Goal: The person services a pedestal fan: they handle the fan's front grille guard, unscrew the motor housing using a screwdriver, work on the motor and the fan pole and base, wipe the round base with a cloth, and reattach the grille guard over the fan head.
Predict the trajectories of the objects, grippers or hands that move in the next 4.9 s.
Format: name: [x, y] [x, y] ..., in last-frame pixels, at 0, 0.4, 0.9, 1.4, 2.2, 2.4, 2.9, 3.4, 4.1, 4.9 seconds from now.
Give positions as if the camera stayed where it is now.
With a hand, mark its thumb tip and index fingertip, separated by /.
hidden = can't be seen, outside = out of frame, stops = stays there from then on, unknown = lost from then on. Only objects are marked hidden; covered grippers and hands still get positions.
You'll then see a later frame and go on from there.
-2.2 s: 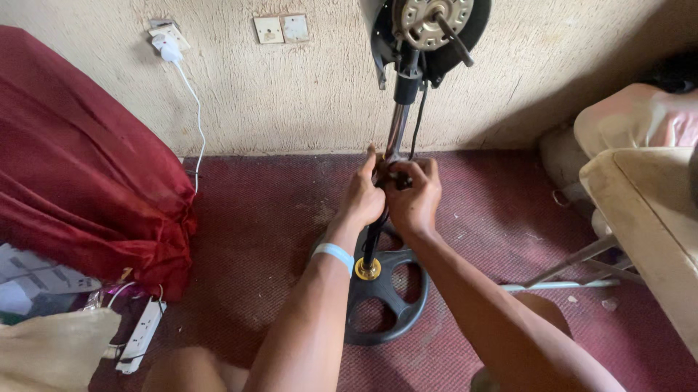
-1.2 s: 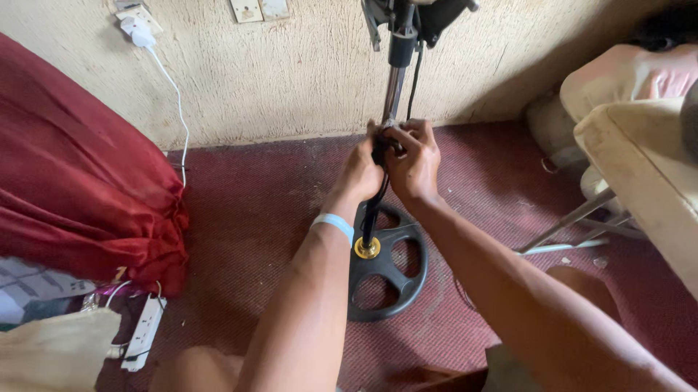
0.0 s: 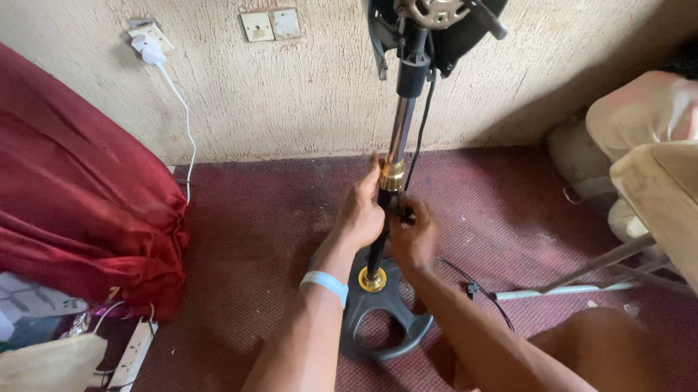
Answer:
small grey-brown cleaning cloth: [399, 207] [401, 203] [402, 200] [365, 207] [378, 213] [377, 218] [378, 239] [381, 246] [393, 229] [408, 275]
left hand: [376, 203]/[373, 150] [375, 202]/[384, 153] [369, 232]/[381, 203] [368, 211]/[363, 195] [391, 214]/[385, 205] [388, 219]/[393, 213] [381, 227]/[383, 224] [393, 246]/[390, 244] [387, 242]/[394, 222] [396, 280]/[409, 271]
right hand: [395, 214]/[400, 202] [408, 214]/[412, 193] [408, 213]/[421, 199] [395, 237]/[391, 201] [410, 224]/[412, 193] [411, 226]/[413, 193] [412, 228]/[415, 198] [421, 235]/[420, 206] [428, 235]/[424, 217] [404, 281]/[408, 271]

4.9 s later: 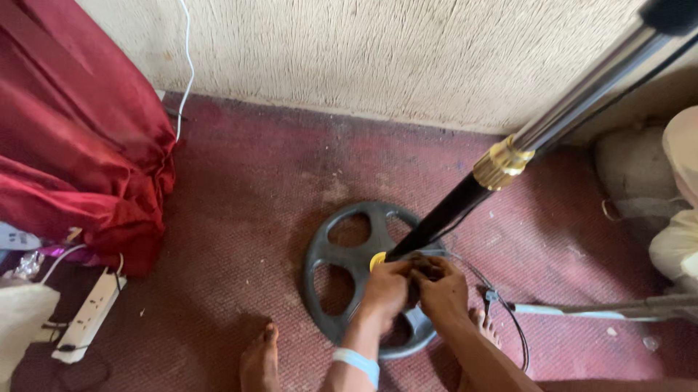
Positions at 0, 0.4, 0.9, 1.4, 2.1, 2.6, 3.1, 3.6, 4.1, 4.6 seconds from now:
small grey-brown cleaning cloth: [421, 269] [384, 273] [369, 292] [363, 301] [365, 294] [349, 334] [310, 296] [307, 279] [310, 273] [316, 273]
left hand: [408, 272]/[424, 265] [370, 288]/[377, 282] [366, 307]/[366, 301] [369, 312]/[364, 297] [351, 328]/[341, 305] [328, 330]/[323, 308] [305, 307]/[298, 298] [295, 294]/[290, 291] [297, 282]/[294, 281] [302, 286]/[296, 280]
right hand: [415, 274]/[419, 263] [386, 275]/[384, 265] [374, 303]/[371, 290] [367, 331]/[356, 304] [372, 308]/[365, 297] [356, 348]/[347, 334] [310, 316]/[303, 306] [313, 287]/[304, 275] [317, 286]/[304, 273] [324, 279]/[311, 268]

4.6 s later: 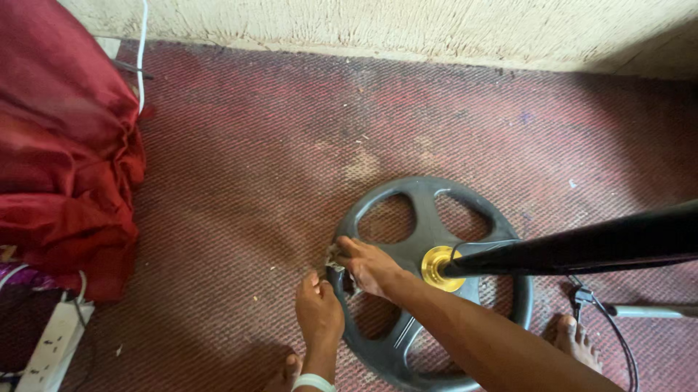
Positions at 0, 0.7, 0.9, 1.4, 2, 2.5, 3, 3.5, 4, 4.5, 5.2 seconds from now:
small grey-brown cleaning cloth: [340, 265] [347, 210] [393, 195] [374, 249] [386, 251] [364, 209] [368, 215] [356, 247] [395, 246] [391, 248] [382, 253]
left hand: [325, 281]/[317, 273] [338, 266]/[329, 254] [338, 268]/[329, 254] [328, 282]/[321, 268] [327, 281]/[321, 268] [324, 282]/[317, 268] [326, 274]/[318, 261] [337, 278]/[333, 261] [369, 278]/[365, 248] [360, 287]/[352, 259] [336, 300]/[327, 271]
right hand: [350, 271]/[334, 258] [353, 212]/[340, 209] [394, 196]/[393, 195] [377, 265]/[378, 261] [386, 269]/[380, 250] [366, 216]/[371, 207] [372, 206]/[367, 214] [358, 257]/[354, 254] [387, 272]/[382, 255] [381, 289]/[378, 276] [356, 288]/[358, 279]

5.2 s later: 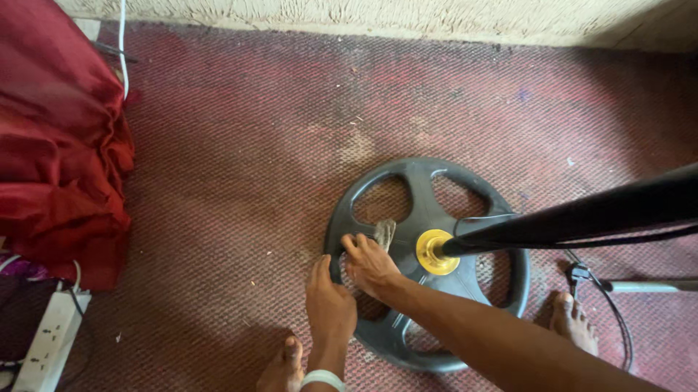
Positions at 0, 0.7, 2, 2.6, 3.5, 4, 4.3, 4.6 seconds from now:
small grey-brown cleaning cloth: [380, 236] [338, 277] [398, 263] [374, 332] [408, 335] [411, 340] [464, 315] [458, 317]
left hand: [334, 284]/[325, 255] [314, 285]/[302, 260] [327, 289]/[319, 268] [350, 303]/[347, 276] [325, 312]/[323, 292] [386, 316]/[387, 297] [395, 324]/[397, 305] [392, 332]/[394, 311]
right hand: [354, 271]/[357, 263] [338, 296]/[334, 284] [405, 285]/[387, 271] [383, 361]/[368, 343] [417, 385]/[415, 376] [416, 375]/[401, 363] [466, 339]/[456, 327] [460, 322]/[464, 298]

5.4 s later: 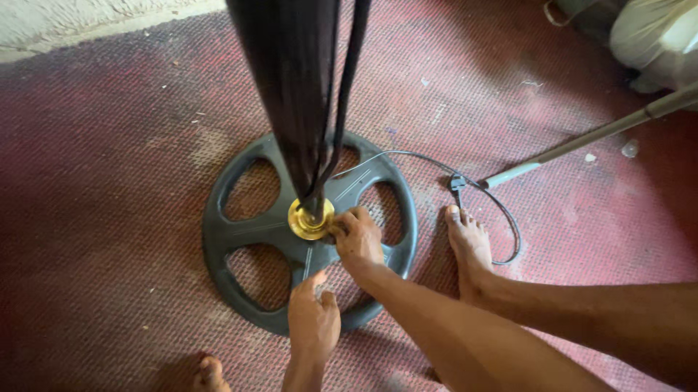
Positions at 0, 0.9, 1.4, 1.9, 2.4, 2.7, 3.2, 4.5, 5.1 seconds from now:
small grey-brown cleaning cloth: [337, 230] [336, 248] [319, 203] [323, 197] [333, 187] [322, 199] [339, 183] [387, 253] [374, 281]
left hand: [324, 292]/[321, 275] [289, 299]/[286, 281] [322, 270]/[320, 247] [330, 256]/[323, 230] [339, 221]/[325, 207] [346, 218]/[329, 204] [345, 227]/[330, 213] [358, 215]/[345, 203] [346, 234]/[334, 222]
right hand: [341, 233]/[339, 224] [350, 259]/[333, 250] [324, 211]/[318, 202] [333, 204]/[319, 193] [339, 195]/[326, 185] [327, 208]/[321, 199] [343, 190]/[335, 186] [387, 261]/[384, 233] [376, 300]/[361, 274]

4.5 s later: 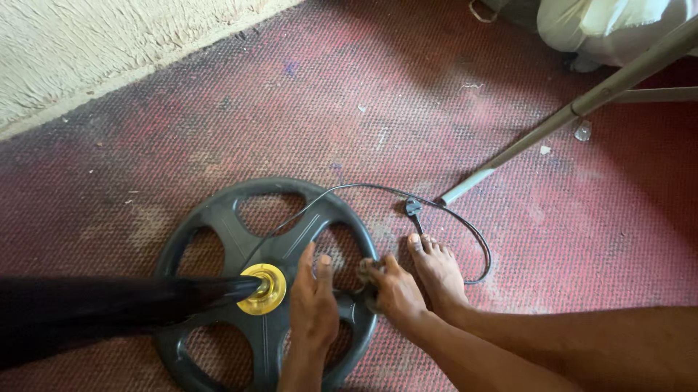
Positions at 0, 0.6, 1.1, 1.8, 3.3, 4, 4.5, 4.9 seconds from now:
small grey-brown cleaning cloth: [369, 282] [363, 312] [329, 229] [311, 200] [338, 230] [288, 242] [279, 225] [248, 194]
left hand: [323, 258]/[311, 244] [315, 279]/[305, 266] [313, 287]/[306, 270] [321, 291]/[308, 271] [281, 295]/[290, 279] [255, 258]/[248, 241] [249, 254]/[240, 237] [241, 245]/[231, 228]
right hand: [370, 290]/[362, 262] [369, 332]/[349, 308] [333, 235]/[336, 221] [322, 211]/[310, 199] [319, 220]/[317, 213] [302, 250]/[286, 244] [292, 221]/[288, 219] [260, 191]/[249, 187]

